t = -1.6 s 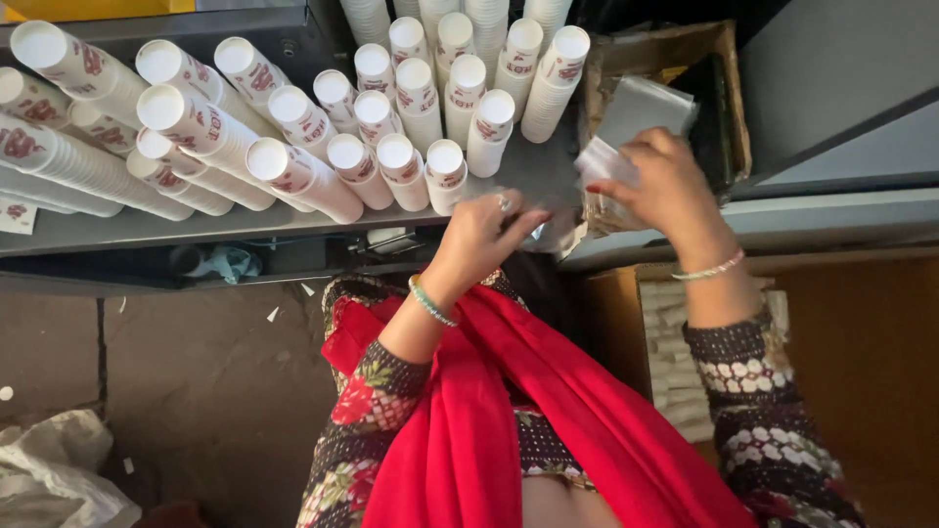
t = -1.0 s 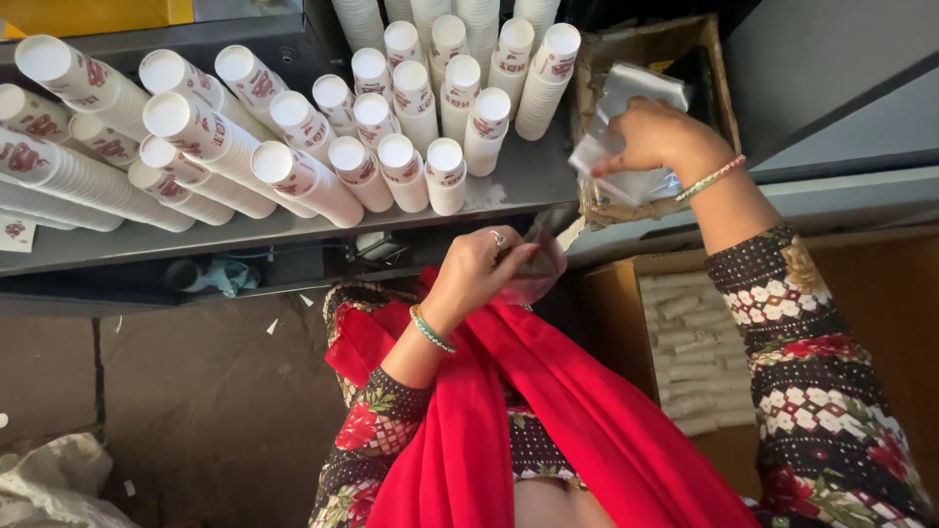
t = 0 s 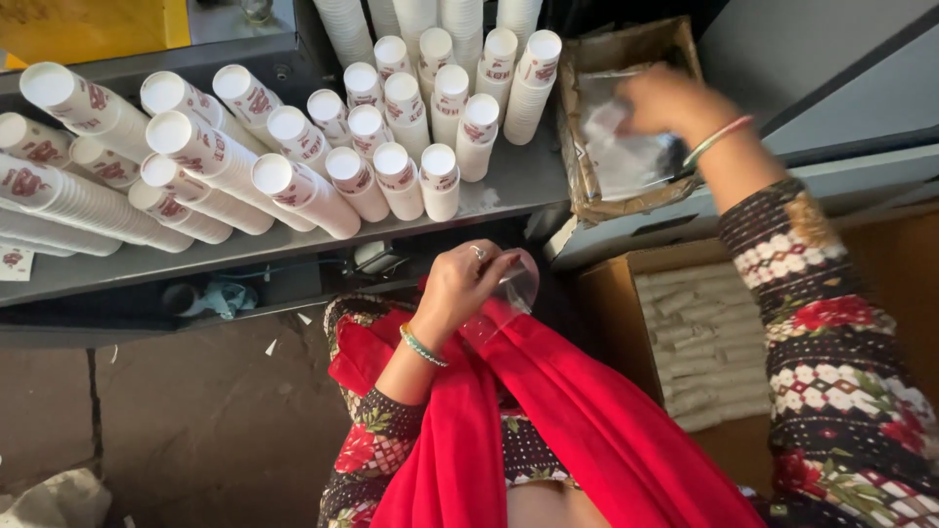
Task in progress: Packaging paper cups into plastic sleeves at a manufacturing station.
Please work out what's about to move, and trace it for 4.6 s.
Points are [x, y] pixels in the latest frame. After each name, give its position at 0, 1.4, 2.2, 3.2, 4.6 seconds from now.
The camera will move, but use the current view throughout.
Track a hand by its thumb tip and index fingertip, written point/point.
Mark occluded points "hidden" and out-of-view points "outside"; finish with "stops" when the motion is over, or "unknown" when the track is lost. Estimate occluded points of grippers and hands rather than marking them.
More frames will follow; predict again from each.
clear plastic sleeve: [506, 293] [509, 288] [545, 237] [507, 299] [497, 307]
short stack of paper cups: [440, 182] [440, 182] [440, 182] [440, 182] [490, 320]
left hand: [511, 259]/[500, 262] [513, 264]/[500, 261] [491, 263]/[499, 261] [484, 271]/[483, 296] [514, 293]/[505, 256]
right hand: [624, 122]/[624, 93] [609, 132]/[613, 114] [578, 172]/[570, 170] [507, 282]/[516, 281] [517, 218]/[517, 212]

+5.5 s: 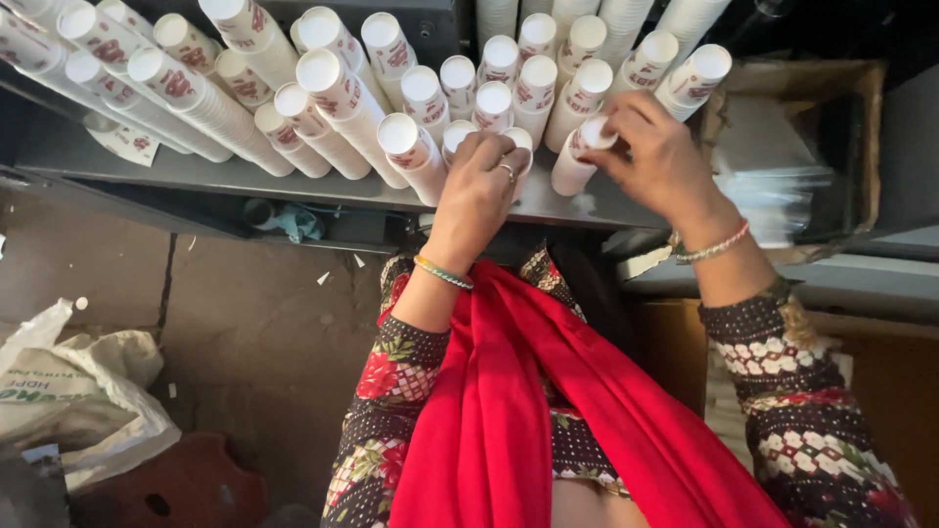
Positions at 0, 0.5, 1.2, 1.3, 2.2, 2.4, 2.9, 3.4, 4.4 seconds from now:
short stack of paper cups: [582, 154] [560, 168] [560, 168] [560, 168] [560, 168] [560, 168] [560, 168] [597, 288] hidden
clear plastic sleeve: hidden hidden [819, 115] [829, 125] [629, 267] [622, 249] [577, 187] [586, 279] hidden
left hand: [522, 170]/[527, 155] [520, 173]/[524, 151] [607, 208]/[608, 196] [646, 193]/[638, 175] [606, 237]/[610, 252] [622, 276]/[614, 272] [529, 183]/[534, 181] [566, 191]/[570, 182] [599, 228]/[600, 230]
right hand: [585, 155]/[609, 131] [610, 170]/[626, 154] [832, 122]/[823, 114] [866, 135]/[854, 128] [659, 237]/[656, 245] [611, 237]/[623, 238] [573, 149]/[573, 140] [586, 211]/[586, 208] [740, 122]/[739, 118]

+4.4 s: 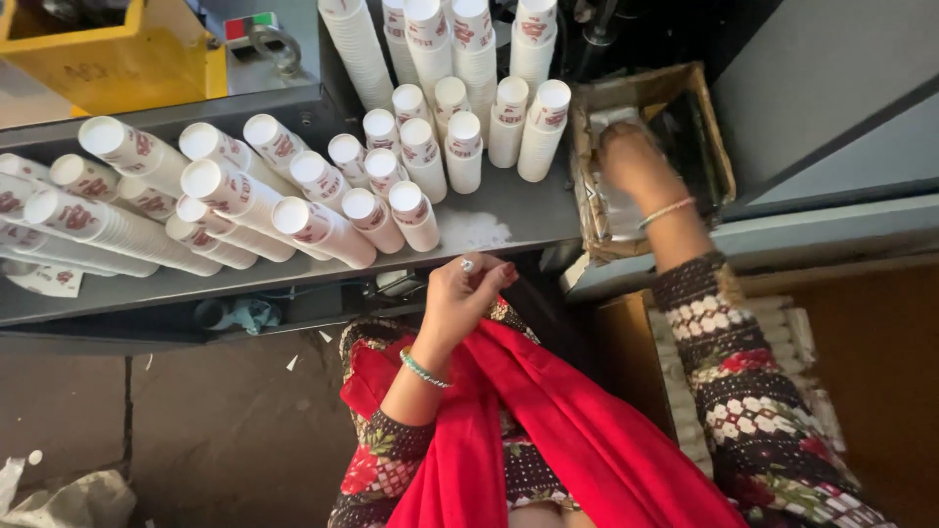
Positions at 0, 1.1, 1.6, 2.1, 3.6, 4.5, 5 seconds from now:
clear plastic sleeve: hidden [527, 275] [489, 311] [492, 314] [489, 316] [479, 261] [532, 276]
short stack of paper cups: [464, 151] [464, 151] [464, 151] [464, 151] [464, 151] [452, 252] [508, 286]
left hand: [501, 268]/[504, 269] [514, 238]/[497, 258] [486, 277]/[478, 294] [488, 289]/[486, 296] [459, 299]/[469, 312] [439, 273]/[441, 272] [475, 271]/[473, 259]
right hand: [610, 146]/[609, 142] [583, 254]/[579, 254] [694, 147]/[693, 150] [610, 147]/[612, 142] [495, 289]/[499, 294] [455, 239]/[458, 230] [497, 226]/[505, 223]

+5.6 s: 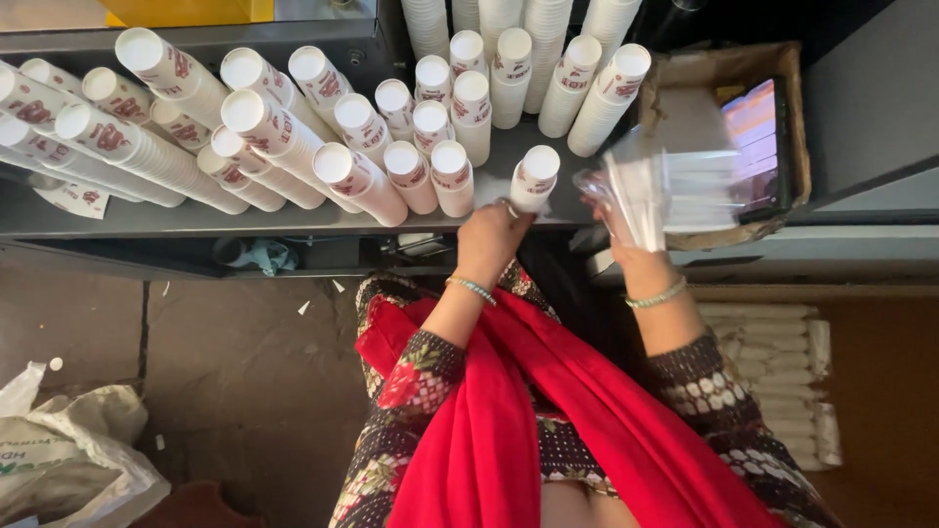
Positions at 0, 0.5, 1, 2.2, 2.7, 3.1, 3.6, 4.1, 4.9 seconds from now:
clear plastic sleeve: [638, 191] [588, 164] [557, 262] hidden hidden hidden hidden hidden hidden
short stack of paper cups: [533, 180] [545, 170] [555, 259] hidden hidden hidden hidden hidden hidden
long stack of paper cups: hidden hidden hidden hidden hidden hidden [494, 216] [531, 154] [483, 148]
left hand: [534, 215]/[511, 214] [530, 182]/[536, 184] [519, 216]/[520, 211] [455, 168]/[448, 157] [457, 188]/[449, 178] [443, 183]/[437, 174] [360, 182]/[421, 139] [520, 218]/[495, 187] [490, 195]/[494, 214]
right hand: [602, 184]/[601, 177] [564, 137]/[569, 128] [549, 200]/[549, 195] outside unknown

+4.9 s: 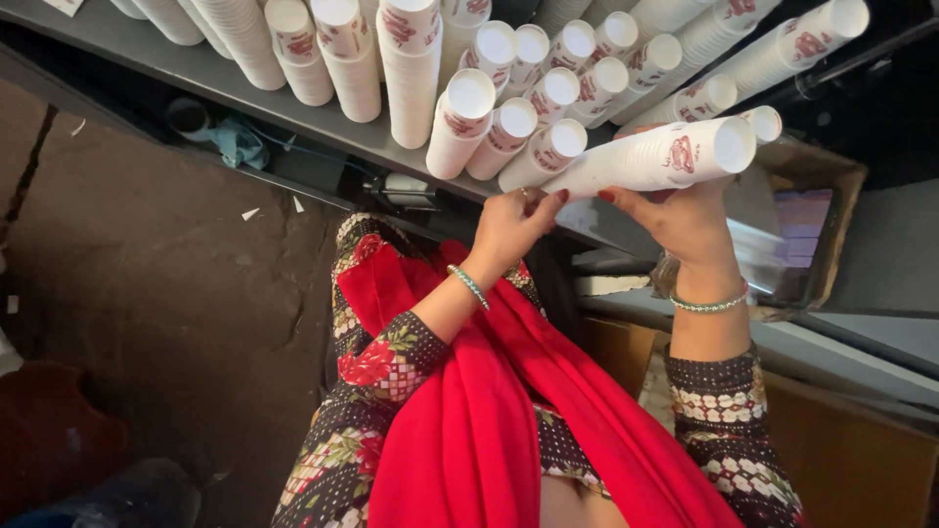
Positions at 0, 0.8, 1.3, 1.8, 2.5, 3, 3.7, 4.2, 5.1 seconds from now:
long stack of paper cups: [653, 158] [658, 205] [581, 183] [595, 180] [661, 150] stops
medium stack of paper cups: [756, 126] [756, 126] [756, 126] [756, 126] [714, 154] [645, 214] [610, 175] [593, 175] [612, 136]
medium stack of paper cups: [687, 106] [687, 106] [687, 106] [687, 106] [687, 106] [687, 106] [687, 106] [687, 106] [690, 187]
left hand: [562, 196]/[550, 214] [556, 206]/[540, 225] [531, 214]/[521, 225] [576, 204]/[557, 228] [625, 214]/[601, 213] [615, 244]/[612, 202] [580, 202]/[566, 217] [582, 205]/[561, 223] [612, 230]/[598, 205]
right hand: [603, 192]/[631, 143] [595, 219]/[633, 185] [544, 211]/[573, 189] [592, 194]/[625, 156] [735, 143]/[765, 128] [651, 228]/[682, 184] [603, 193]/[635, 154] [659, 163]/[705, 125] [697, 185]/[732, 165]

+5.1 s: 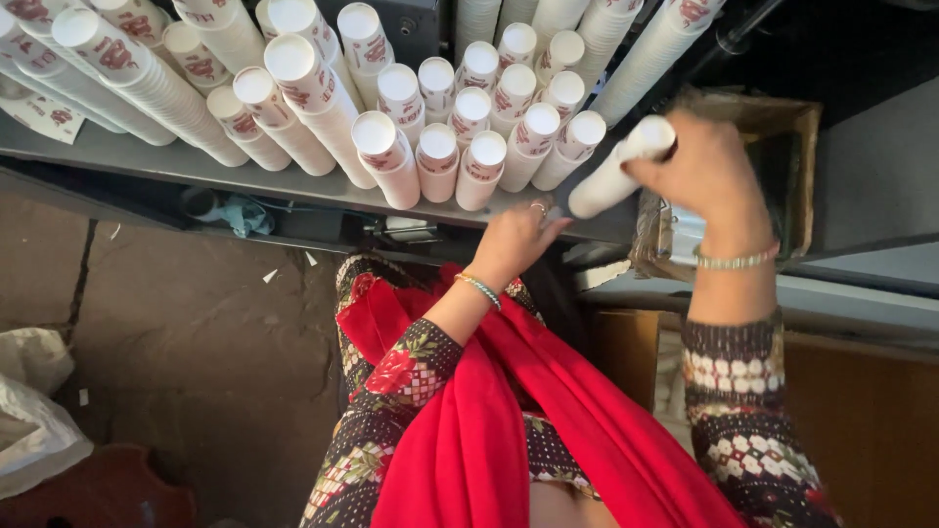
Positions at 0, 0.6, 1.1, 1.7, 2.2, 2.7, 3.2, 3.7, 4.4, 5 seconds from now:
medium stack of paper cups: [622, 167] [604, 195] [552, 205] [496, 180] [501, 185] [574, 181] [590, 166] stops
tall stack of paper cups: [656, 56] [656, 56] [656, 56] [656, 56] [656, 56] [668, 33] [753, 44] [528, 175] [533, 174] [525, 176]
small stack of paper cups: hidden hidden hidden hidden [639, 87] [631, 80] [626, 76] [626, 76] [626, 76] [646, 53]
left hand: [565, 224]/[548, 204] [585, 239]/[569, 218] [543, 239]/[526, 220] [507, 211]/[508, 224] [511, 215]/[495, 227] [562, 213]/[538, 222] [551, 215]/[530, 227] [485, 229]/[478, 234] [512, 199]/[513, 227] [520, 228]/[508, 248]
right hand: [624, 164]/[653, 137] [587, 214]/[611, 173] [556, 218]/[568, 173] [510, 198]/[526, 154] [626, 118]/[669, 63] [640, 55]/outside [654, 104]/[692, 54] [497, 219]/[521, 185] [521, 187]/[537, 147] [648, 52]/[674, 23]

